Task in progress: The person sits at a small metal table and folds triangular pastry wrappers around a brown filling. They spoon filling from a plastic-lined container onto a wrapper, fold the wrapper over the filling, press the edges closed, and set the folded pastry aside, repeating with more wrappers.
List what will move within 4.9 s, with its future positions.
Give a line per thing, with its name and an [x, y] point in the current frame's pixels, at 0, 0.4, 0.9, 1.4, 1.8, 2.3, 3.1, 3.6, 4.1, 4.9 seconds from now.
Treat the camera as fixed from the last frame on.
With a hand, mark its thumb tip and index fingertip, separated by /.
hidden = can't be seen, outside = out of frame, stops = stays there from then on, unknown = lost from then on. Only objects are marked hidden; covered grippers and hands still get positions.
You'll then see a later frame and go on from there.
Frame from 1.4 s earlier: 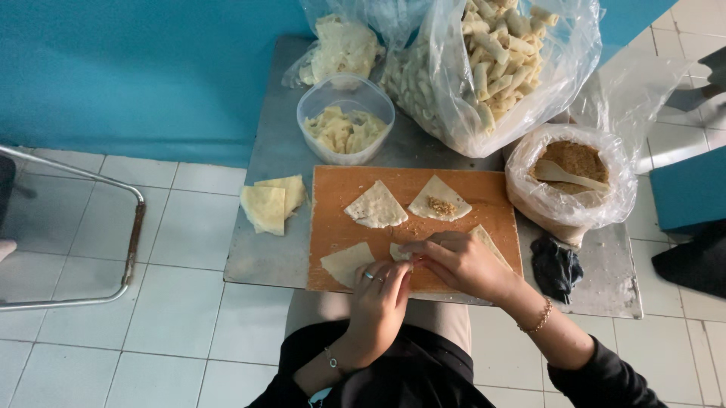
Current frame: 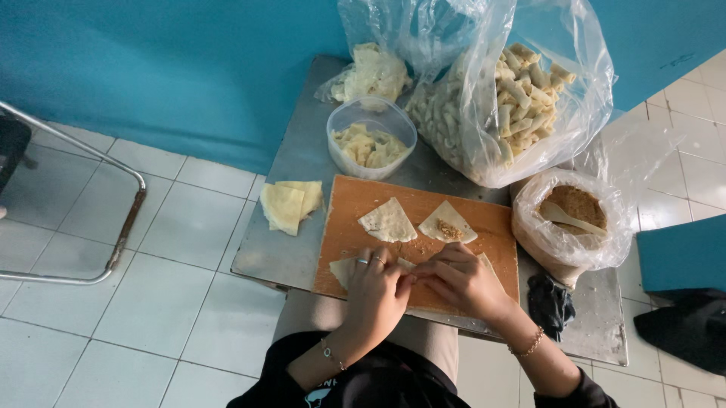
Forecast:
filled triangular pastry wrapper: [485, 265] [485, 265] [485, 265] [485, 265] [485, 265] [485, 265] [485, 265] [485, 265] [493, 278] [491, 269]
left hand: [409, 280]/[401, 277] [408, 283]/[402, 273] [410, 279]/[402, 276] [408, 286]/[399, 276] [405, 282]/[399, 271] [399, 277]/[395, 263] [417, 286]/[422, 273] [446, 280]/[435, 267] [459, 285]/[472, 268] [462, 274]/[473, 262]
right hand: [422, 282]/[418, 273] [420, 277]/[414, 273] [419, 285]/[414, 275] [415, 276]/[409, 272] [419, 279]/[406, 267] [413, 274]/[400, 256] [528, 199]/[532, 194] [507, 289]/[514, 289] [491, 286]/[501, 279] [472, 287]/[492, 260]

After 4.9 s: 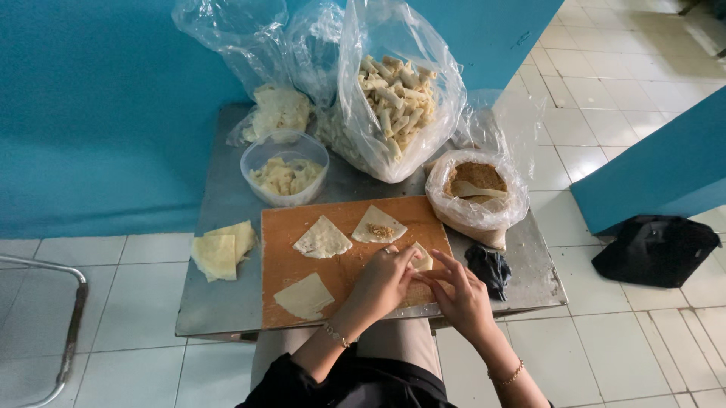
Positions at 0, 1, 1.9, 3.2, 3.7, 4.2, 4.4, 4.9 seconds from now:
filled triangular pastry wrapper: [420, 258] [420, 256] [423, 253] [413, 237] [432, 88] hidden hidden hidden
left hand: [412, 271]/[418, 257] [404, 274]/[410, 270] [404, 270]/[410, 264] [358, 240]/[356, 226] [358, 232]/[360, 232] [369, 233]/[366, 224] [370, 227]/[368, 217] [381, 228]/[390, 218]
right hand: [425, 281]/[433, 250] [421, 279]/[420, 267] [421, 273]/[426, 263] [414, 247]/[416, 227] [441, 97]/[444, 74] [411, 229]/[417, 223] [404, 231]/[417, 227] [401, 228]/[399, 214]

